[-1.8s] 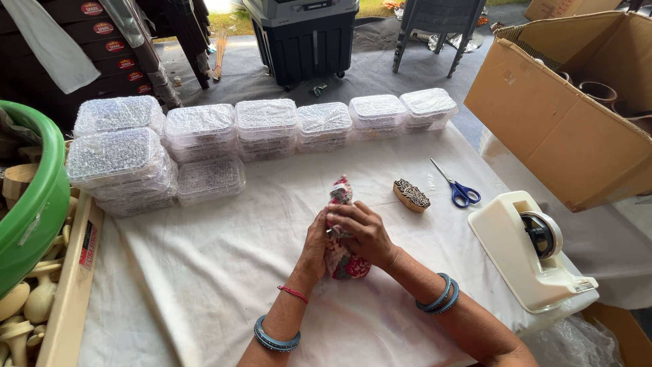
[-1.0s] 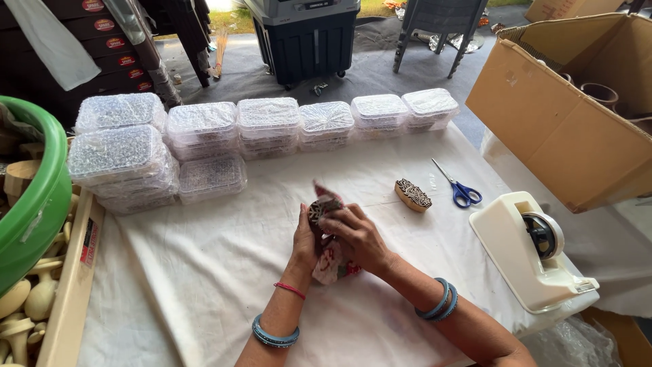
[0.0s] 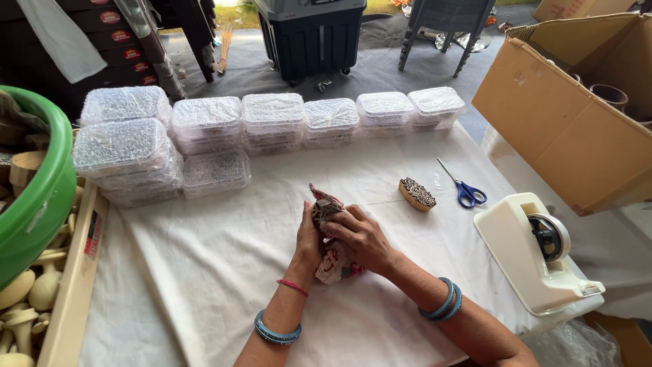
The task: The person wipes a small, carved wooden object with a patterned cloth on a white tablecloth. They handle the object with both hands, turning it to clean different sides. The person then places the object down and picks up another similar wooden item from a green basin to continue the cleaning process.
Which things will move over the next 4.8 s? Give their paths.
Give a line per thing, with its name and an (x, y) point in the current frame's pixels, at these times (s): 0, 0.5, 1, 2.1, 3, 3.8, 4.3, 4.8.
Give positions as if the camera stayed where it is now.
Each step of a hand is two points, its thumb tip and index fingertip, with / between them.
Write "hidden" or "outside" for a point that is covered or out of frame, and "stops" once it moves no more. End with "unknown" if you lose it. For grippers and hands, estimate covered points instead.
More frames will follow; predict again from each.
red floral patterned cloth: (333, 248) (336, 247) (338, 243) (337, 245) (344, 241) (344, 240) (349, 239) (344, 246)
left hand: (304, 202)/(332, 204) (308, 203)/(336, 205) (316, 204)/(344, 203) (306, 204)/(334, 201) (296, 202)/(329, 208) (319, 206)/(325, 205) (327, 209)/(337, 197) (322, 206)/(327, 208)
right hand: (335, 237)/(325, 222) (337, 234)/(327, 221) (337, 228)/(331, 213) (336, 234)/(328, 219) (345, 214)/(342, 202) (345, 220)/(338, 205) (358, 207)/(353, 196) (345, 212)/(339, 203)

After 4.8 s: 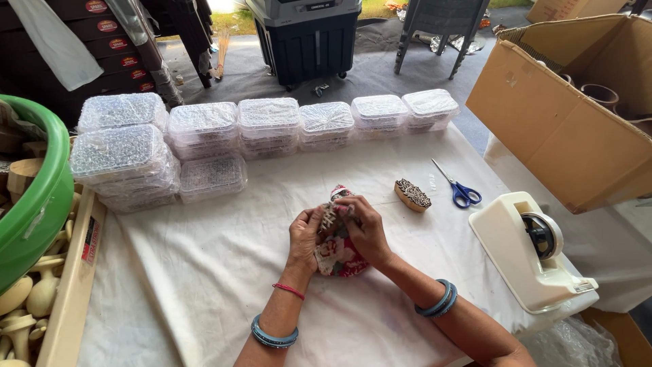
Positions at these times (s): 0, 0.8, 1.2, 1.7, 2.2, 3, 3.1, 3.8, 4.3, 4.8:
left hand: (318, 207)/(323, 208) (326, 210)/(335, 208) (320, 209)/(331, 203) (328, 213)/(340, 209) (302, 202)/(329, 200) (311, 205)/(339, 213) (308, 206)/(336, 214) (332, 213)/(329, 198) (334, 215)/(317, 197) (301, 207)/(317, 195)
right hand: (341, 212)/(335, 203) (333, 224)/(337, 195) (330, 230)/(333, 196) (347, 204)/(338, 196) (335, 238)/(317, 216) (341, 226)/(332, 210) (340, 226)/(333, 210) (336, 216)/(331, 200) (347, 204)/(344, 198) (349, 213)/(344, 196)

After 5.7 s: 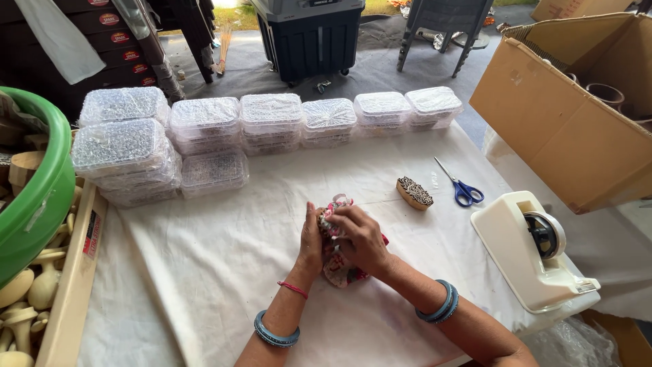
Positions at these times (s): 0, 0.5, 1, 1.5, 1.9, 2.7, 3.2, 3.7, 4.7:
round carved wooden printing block: (324, 219) (322, 221) (324, 219) (313, 219) (324, 222) (328, 223) (311, 215) (326, 208) (332, 211)
left hand: (307, 203)/(335, 212) (309, 204)/(336, 211) (312, 204)/(338, 211) (296, 203)/(328, 204) (311, 203)/(329, 219) (313, 205)/(338, 213) (285, 206)/(317, 204) (324, 206)/(327, 197) (325, 209)/(324, 192)
right hand: (339, 233)/(330, 216) (339, 233)/(329, 217) (339, 231)/(329, 216) (332, 246)/(323, 227) (345, 225)/(337, 207) (344, 226)/(336, 208) (337, 229)/(329, 214) (330, 226)/(338, 188) (347, 207)/(342, 193)

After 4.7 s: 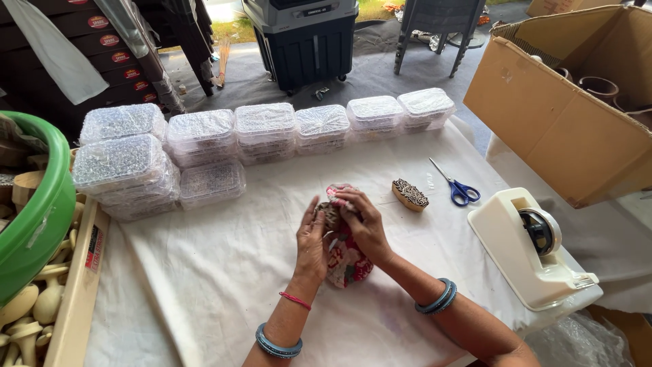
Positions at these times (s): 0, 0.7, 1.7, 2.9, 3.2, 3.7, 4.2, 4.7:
round carved wooden printing block: (328, 215) (313, 220) (310, 224) (316, 216) (328, 215) stops
left hand: (320, 213)/(320, 196) (292, 210)/(322, 216) (293, 211)/(319, 220) (303, 216)/(320, 201) (321, 214)/(319, 191) (333, 221)/(331, 200) (335, 226)/(330, 199) (334, 227)/(331, 199)
right hand: (342, 210)/(336, 196) (335, 219)/(327, 204) (335, 238)/(321, 227) (338, 224)/(330, 209) (324, 234)/(328, 197) (332, 231)/(331, 196) stops

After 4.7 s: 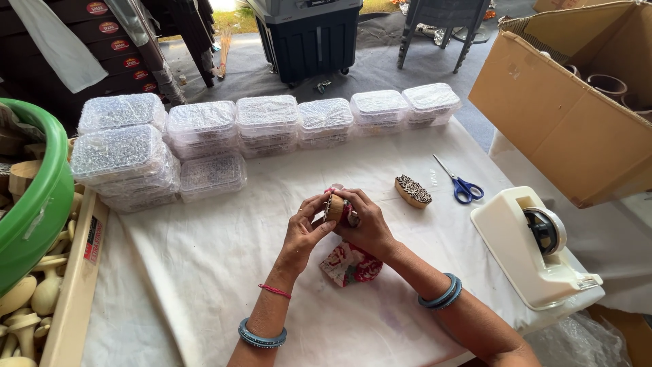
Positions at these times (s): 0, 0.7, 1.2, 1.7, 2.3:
round carved wooden printing block: (334, 208) (329, 211) (321, 205) (310, 199) (310, 200)
red floral patterned cloth: (349, 254) (348, 253) (345, 248) (338, 242) (338, 244)
left hand: (336, 222)/(333, 194) (327, 213)/(331, 203) (317, 206)/(328, 196) (306, 203)/(319, 196) (305, 201)/(322, 195)
right hand: (332, 228)/(335, 190) (329, 226)/(332, 195) (338, 219)/(336, 189) (340, 237)/(318, 211) (341, 240)/(315, 222)

